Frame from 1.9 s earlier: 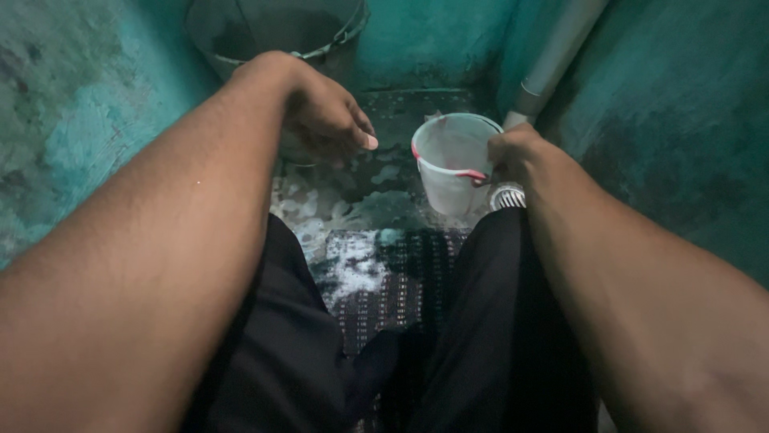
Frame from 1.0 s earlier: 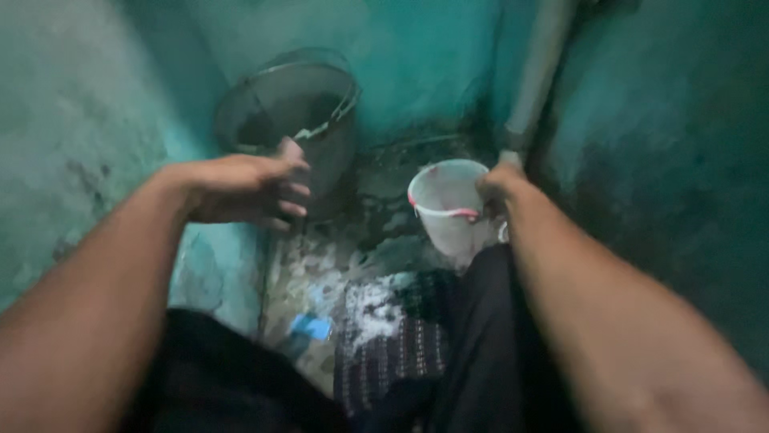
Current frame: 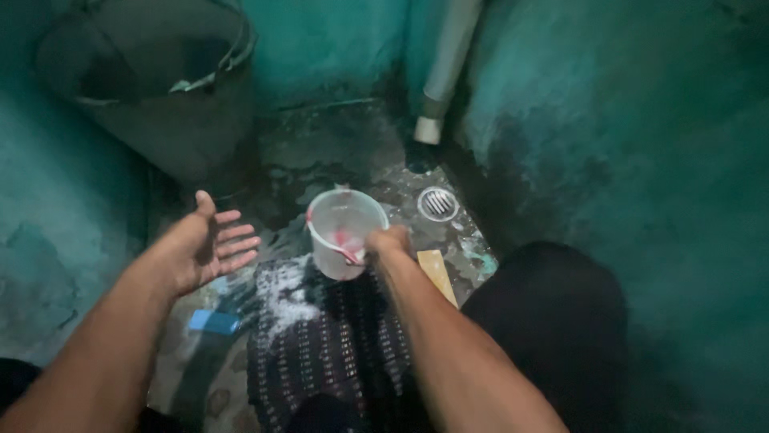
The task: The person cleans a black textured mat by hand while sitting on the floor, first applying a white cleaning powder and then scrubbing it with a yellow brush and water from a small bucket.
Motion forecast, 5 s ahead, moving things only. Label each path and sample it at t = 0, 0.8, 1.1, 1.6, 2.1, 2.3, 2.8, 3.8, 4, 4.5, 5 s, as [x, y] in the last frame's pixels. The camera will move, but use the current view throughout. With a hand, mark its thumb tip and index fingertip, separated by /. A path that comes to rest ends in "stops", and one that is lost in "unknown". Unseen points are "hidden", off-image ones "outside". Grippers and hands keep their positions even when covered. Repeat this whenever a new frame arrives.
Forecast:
small translucent plastic mug with red marks: [346, 232] [392, 257] [379, 270] [300, 260] [202, 267] [197, 266] [192, 267] [212, 261] stops
left hand: [201, 193]/[238, 216] [259, 276]/[258, 279] [290, 281]/[292, 292] [289, 274]/[293, 274] [208, 290]/[198, 290] [205, 290]/[206, 292] [203, 289]/[185, 295] [230, 273]/[218, 268] [231, 266]/[224, 263] [235, 226]/[251, 226] [251, 205]/[266, 213]
right hand: [368, 239]/[374, 238] [417, 269]/[416, 268] [402, 281]/[399, 274] [328, 272]/[325, 262] [230, 279]/[232, 260] [224, 285]/[226, 258] [221, 287]/[235, 273] [356, 272]/[356, 278] [373, 274]/[373, 282] [385, 264]/[377, 277] [348, 270]/[356, 268]

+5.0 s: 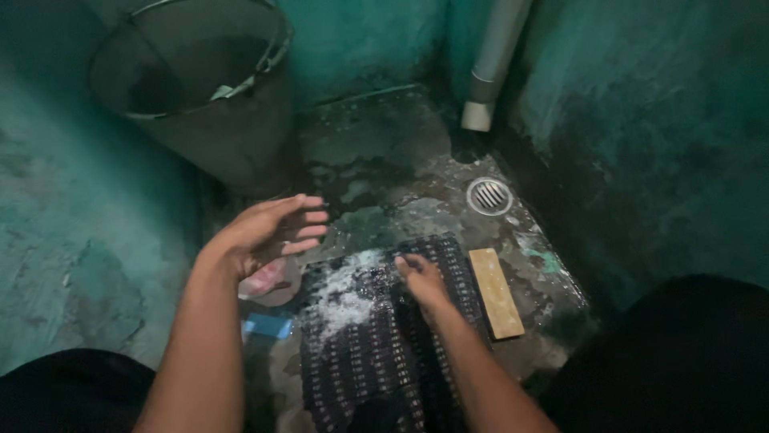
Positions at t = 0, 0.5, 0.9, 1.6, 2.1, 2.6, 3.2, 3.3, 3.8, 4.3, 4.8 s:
yellow scrub brush: [495, 292] [495, 292] [490, 291] [408, 289] [401, 278] [383, 278] [337, 306] [357, 292] [389, 275] [432, 264] [341, 296]
left hand: [296, 201]/[313, 208] [272, 260]/[280, 265] [288, 220]/[305, 219] [256, 220]/[271, 228] [257, 241]/[266, 248] [355, 245]/[364, 247] [352, 374]/[331, 354] [351, 376]/[330, 356] [354, 365]/[324, 350] [356, 370]/[335, 356] [358, 366]/[340, 356]
right hand: [400, 264]/[407, 261] [450, 279]/[460, 267] [470, 308]/[511, 278] [395, 305]/[419, 270] [400, 302]/[418, 257] [377, 304]/[393, 256] [339, 328]/[334, 290] [357, 314]/[357, 277] [372, 300]/[381, 267] [416, 282]/[428, 253] [343, 320]/[346, 287]

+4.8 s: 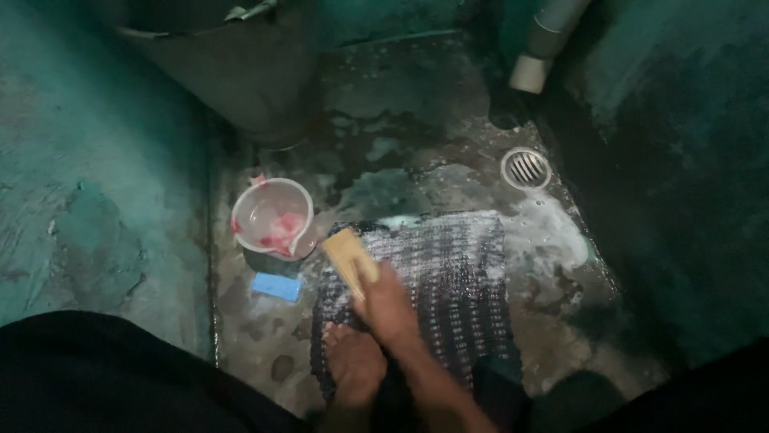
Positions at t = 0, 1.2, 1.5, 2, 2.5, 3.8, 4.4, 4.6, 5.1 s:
yellow scrub brush: [356, 266] [461, 254] [456, 258] [407, 260] [369, 286] [454, 243] [425, 260] [484, 254] [415, 257]
left hand: [370, 345]/[350, 331] [372, 339]/[351, 334] [377, 346]/[357, 340] [385, 347]/[354, 333] [363, 332]/[341, 320] [361, 329]/[338, 319] [370, 337]/[340, 321] [364, 332]/[337, 319] [375, 337]/[340, 321]
right hand: [360, 297]/[366, 261] [434, 282]/[473, 243] [430, 284]/[468, 244] [388, 289]/[412, 247] [384, 326]/[385, 267] [438, 259]/[455, 230] [421, 283]/[435, 250] [463, 266]/[490, 244] [415, 282]/[424, 249]

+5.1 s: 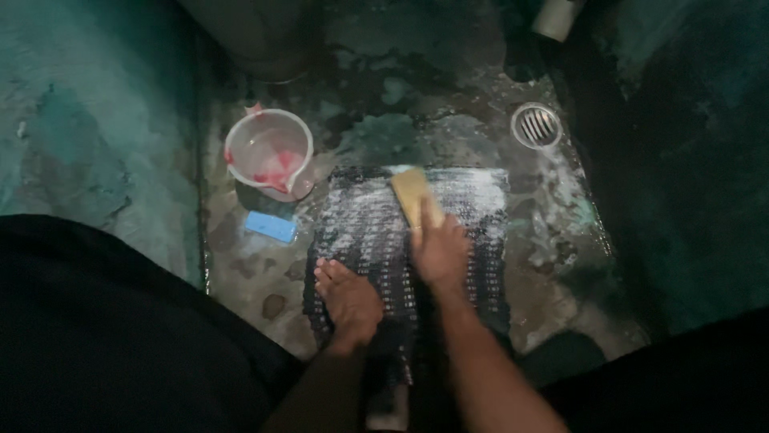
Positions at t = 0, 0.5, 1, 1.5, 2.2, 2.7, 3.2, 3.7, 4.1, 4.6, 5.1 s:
yellow scrub brush: [418, 206] [436, 204] [505, 214] [426, 212] [439, 197] [452, 129] [443, 159] [446, 166] stops
black textured mat: [411, 267] [411, 267] [411, 267] [411, 267] [408, 259] [420, 209] [411, 220] [411, 220] [411, 220] [411, 220] [404, 221]
left hand: [365, 282]/[331, 262] [359, 274]/[330, 258] [368, 289]/[331, 262] [384, 263]/[363, 231] [390, 236]/[368, 205] [410, 203]/[379, 152] [390, 207]/[375, 167] [400, 274]/[404, 240] [408, 297]/[398, 270] [409, 288]/[394, 271] [392, 296]/[388, 243]
right hand: [414, 231]/[428, 198] [421, 225]/[446, 194] [477, 226]/[515, 206] [416, 239]/[447, 217] [426, 211]/[462, 180] [438, 148]/[476, 108] [433, 189]/[471, 145] [436, 277]/[451, 245] [456, 264]/[446, 241] [447, 264]/[440, 242] [442, 258]/[434, 236]

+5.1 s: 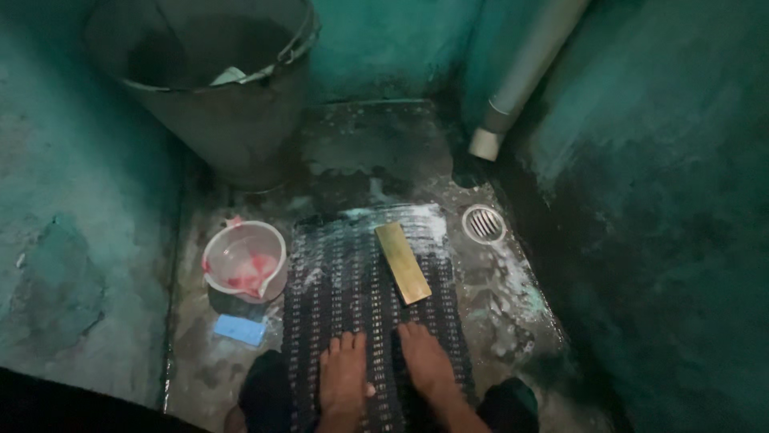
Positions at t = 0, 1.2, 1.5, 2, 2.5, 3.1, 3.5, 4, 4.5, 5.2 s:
yellow scrub brush: [402, 262] [406, 313] [406, 307] [353, 283] [452, 274] [450, 274] [392, 280] [372, 291] [398, 285] [366, 295]
black textured mat: [376, 315] [378, 361] [382, 345] stops
left hand: [368, 391]/[361, 339] [358, 374]/[356, 365] [377, 370]/[340, 325] [361, 364]/[340, 320] [395, 387]/[341, 327] [395, 382]/[339, 324] [393, 379]/[340, 325] [391, 383]/[342, 329] [392, 386]/[343, 332] [380, 376]/[343, 328]
right hand: [411, 348]/[402, 327] [414, 359]/[413, 353] [396, 329]/[417, 299] [353, 305]/[360, 267] [425, 284]/[446, 258] [427, 281]/[449, 255] [384, 295]/[394, 272] [369, 305]/[378, 273] [383, 303]/[400, 268] [364, 308]/[376, 274]

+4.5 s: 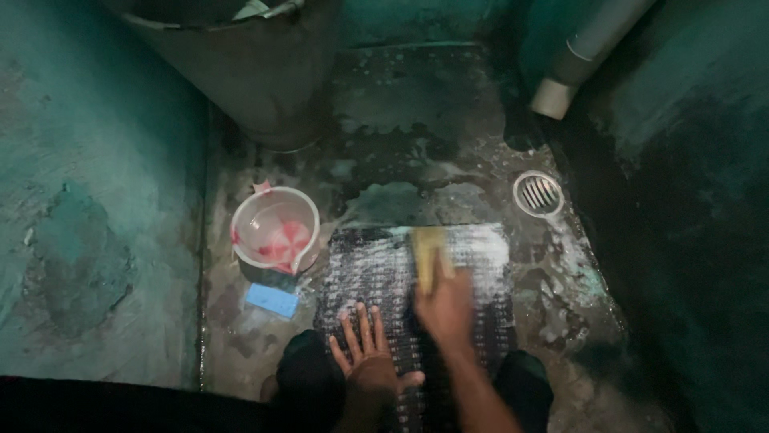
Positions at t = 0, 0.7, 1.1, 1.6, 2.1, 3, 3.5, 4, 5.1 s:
yellow scrub brush: [433, 263] [397, 272] [484, 260] [447, 266] [411, 278] [458, 274] stops
left hand: [422, 376]/[370, 313] [408, 362]/[370, 310] [430, 369]/[371, 304] [400, 318]/[363, 281] [401, 329]/[364, 280] [405, 338]/[369, 293] [406, 337]/[373, 292] [408, 344]/[375, 295] [326, 391]/[324, 373]
right hand: [418, 287]/[439, 248] [396, 291]/[411, 253] [464, 272]/[489, 243] [435, 281]/[457, 246] [406, 304]/[419, 261] [437, 298]/[476, 256] stops

